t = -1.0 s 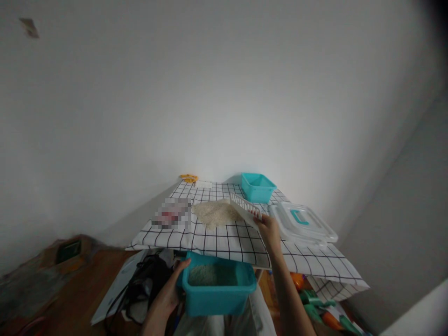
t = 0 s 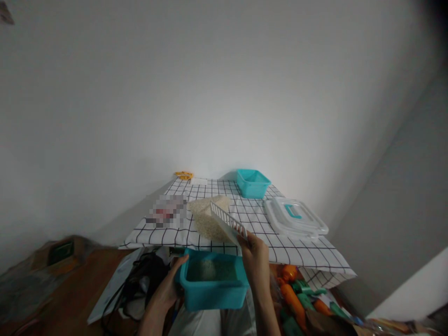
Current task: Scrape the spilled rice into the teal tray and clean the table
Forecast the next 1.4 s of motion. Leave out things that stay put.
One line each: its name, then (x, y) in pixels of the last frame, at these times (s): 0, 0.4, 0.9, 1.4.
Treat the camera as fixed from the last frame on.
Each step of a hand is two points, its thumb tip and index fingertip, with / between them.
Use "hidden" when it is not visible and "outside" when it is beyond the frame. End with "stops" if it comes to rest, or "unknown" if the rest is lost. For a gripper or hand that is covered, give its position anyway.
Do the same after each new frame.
white slotted plastic scraper: (228, 225) (252, 224) (248, 231) (243, 236)
right hand: (239, 234)/(233, 230) (264, 233)/(262, 228) (265, 239)/(263, 235) (260, 240)/(258, 238)

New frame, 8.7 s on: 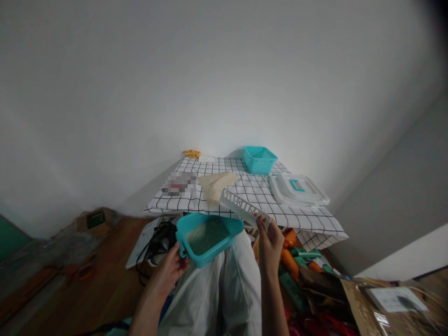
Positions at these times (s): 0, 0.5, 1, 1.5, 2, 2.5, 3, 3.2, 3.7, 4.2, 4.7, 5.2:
white slotted plastic scraper: (244, 209) (227, 202) (230, 207) (228, 210) (217, 194) (222, 200) (244, 188) (248, 194) (234, 200) (232, 200) (219, 195) (225, 204)
right hand: (258, 219)/(254, 216) (243, 210)/(239, 208) (245, 211)/(242, 212) (244, 213)/(240, 214) (231, 195)/(228, 196) (237, 200)/(235, 202) (257, 195)/(255, 194) (260, 198)/(258, 196) (249, 203)/(246, 204) (248, 203)/(245, 203) (236, 198)/(233, 198) (238, 204)/(237, 207)

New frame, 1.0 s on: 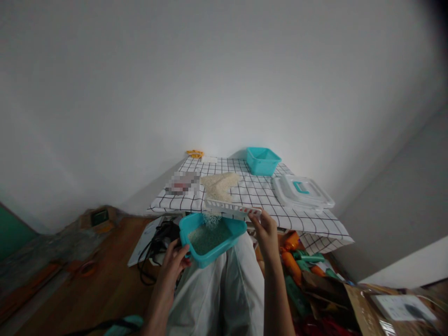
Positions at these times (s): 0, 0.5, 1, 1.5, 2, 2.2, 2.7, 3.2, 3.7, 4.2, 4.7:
white slotted plastic scraper: (232, 208) (231, 211) (220, 195) (225, 201) (247, 189) (251, 195) (237, 201) (235, 201) (222, 196) (228, 205) (244, 194)
right hand: (248, 213)/(245, 213) (246, 214)/(242, 215) (234, 196)/(231, 197) (240, 201)/(238, 203) (260, 197)/(258, 195) (263, 199)/(261, 198) (252, 205)/(249, 205) (251, 204)/(248, 204) (239, 199)/(236, 199) (241, 205)/(239, 208) (257, 199)/(255, 199)

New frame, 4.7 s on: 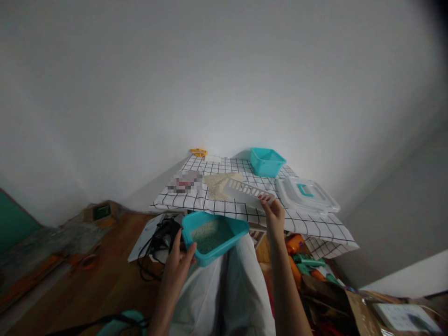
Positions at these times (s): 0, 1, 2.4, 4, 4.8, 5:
white slotted plastic scraper: (248, 194) (256, 196) (227, 195) (250, 175) (245, 182) (259, 184)
right hand: (261, 200)/(259, 199) (269, 203)/(266, 201) (241, 196)/(238, 196) (260, 176)/(260, 173) (255, 186)/(251, 185) (270, 188)/(267, 187)

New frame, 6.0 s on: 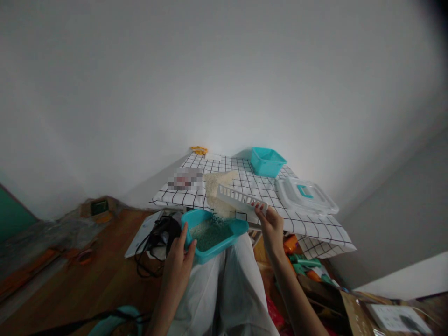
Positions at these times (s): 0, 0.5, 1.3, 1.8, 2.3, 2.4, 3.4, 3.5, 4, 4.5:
white slotted plastic scraper: (240, 201) (238, 196) (265, 196) (241, 213) (265, 195) (252, 198) (246, 190) (245, 194) (240, 203) (222, 181)
right hand: (255, 209)/(251, 206) (252, 202)/(249, 201) (278, 202)/(275, 201) (256, 219)/(251, 219) (275, 202)/(272, 200) (265, 208)/(262, 207) (259, 195)/(257, 195) (258, 198)/(256, 198) (256, 206)/(253, 205) (236, 183)/(233, 184)

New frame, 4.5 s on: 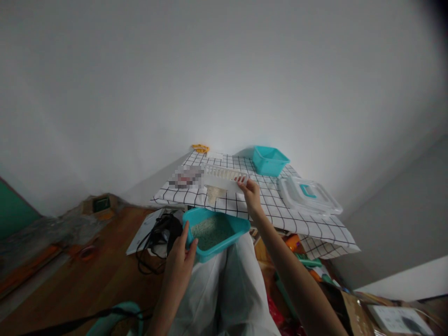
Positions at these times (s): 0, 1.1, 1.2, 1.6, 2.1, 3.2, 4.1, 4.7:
white slotted plastic scraper: (223, 179) (231, 197) (231, 198) (230, 207) (238, 194) (267, 192) (260, 173) (237, 168)
pile of white rice: (217, 190) (220, 181) stops
right hand: (237, 181)/(235, 182) (246, 196)/(243, 197) (247, 197)/(245, 199) (246, 206)/(239, 207) (253, 195)/(250, 196) (280, 198)/(277, 197) (267, 173)/(267, 172) (246, 167)/(247, 165)

